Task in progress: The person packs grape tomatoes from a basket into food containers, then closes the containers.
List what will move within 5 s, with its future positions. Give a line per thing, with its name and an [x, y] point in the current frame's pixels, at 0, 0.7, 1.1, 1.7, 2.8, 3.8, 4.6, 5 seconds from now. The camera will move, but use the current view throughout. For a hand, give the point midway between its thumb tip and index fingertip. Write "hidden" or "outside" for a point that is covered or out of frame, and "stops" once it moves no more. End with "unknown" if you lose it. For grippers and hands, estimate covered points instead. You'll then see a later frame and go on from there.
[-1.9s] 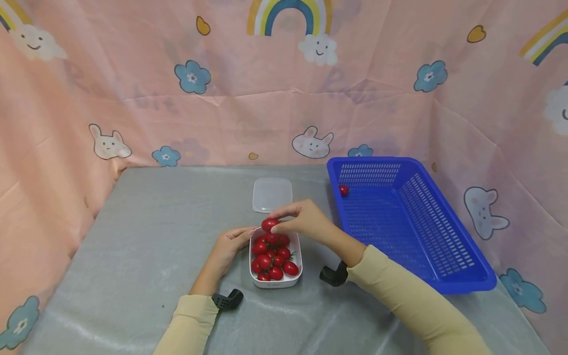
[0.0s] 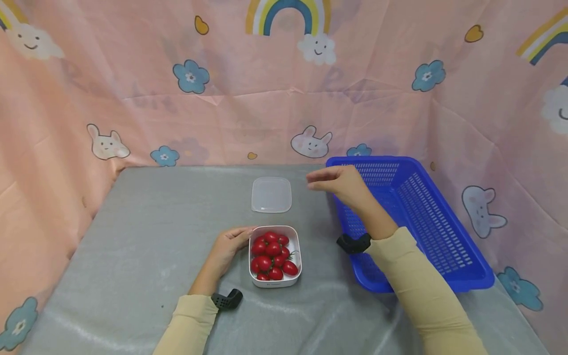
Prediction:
red grape tomato: [343, 190] [343, 190] [343, 190] [342, 189] [342, 181] [315, 202] [285, 229] [283, 234]
right hand: [316, 181] [356, 166] [353, 175] [347, 184] [349, 179] [321, 200] [293, 226] [289, 234]

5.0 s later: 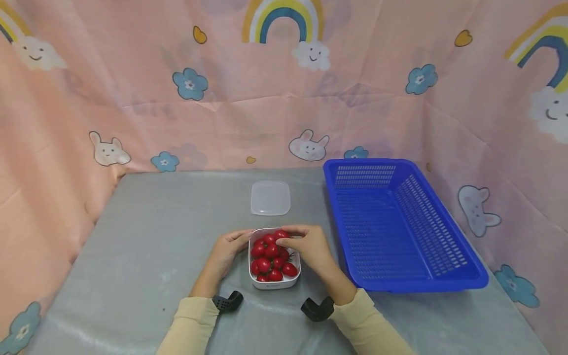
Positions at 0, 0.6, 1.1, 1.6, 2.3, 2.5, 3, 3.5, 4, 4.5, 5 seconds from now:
red grape tomato: [281, 236] [282, 240] [283, 241] [288, 247] stops
left hand: [262, 233] [263, 233] [265, 232] [263, 232] [257, 209] [254, 193] [255, 187] [260, 193] [258, 196] [252, 189] [255, 195]
right hand: [287, 235] [286, 239] [287, 238] [292, 223] [294, 178] [296, 179] [302, 194] [300, 196] [299, 194] [295, 188] [299, 192]

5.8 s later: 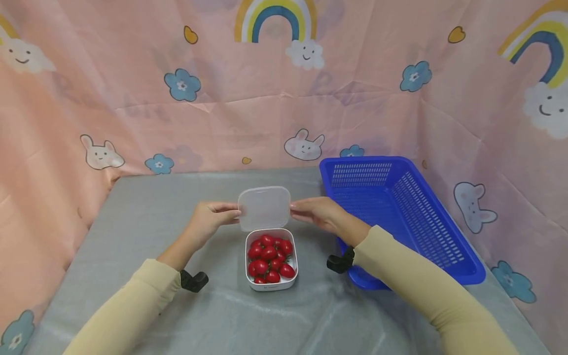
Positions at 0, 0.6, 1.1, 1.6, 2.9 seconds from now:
translucent square container lid: [264, 208] [266, 225] [268, 242] [269, 253] [270, 256]
left hand: [249, 210] [252, 225] [253, 241] [254, 244] [258, 235]
right hand: [299, 206] [301, 221] [303, 238] [303, 243] [300, 232]

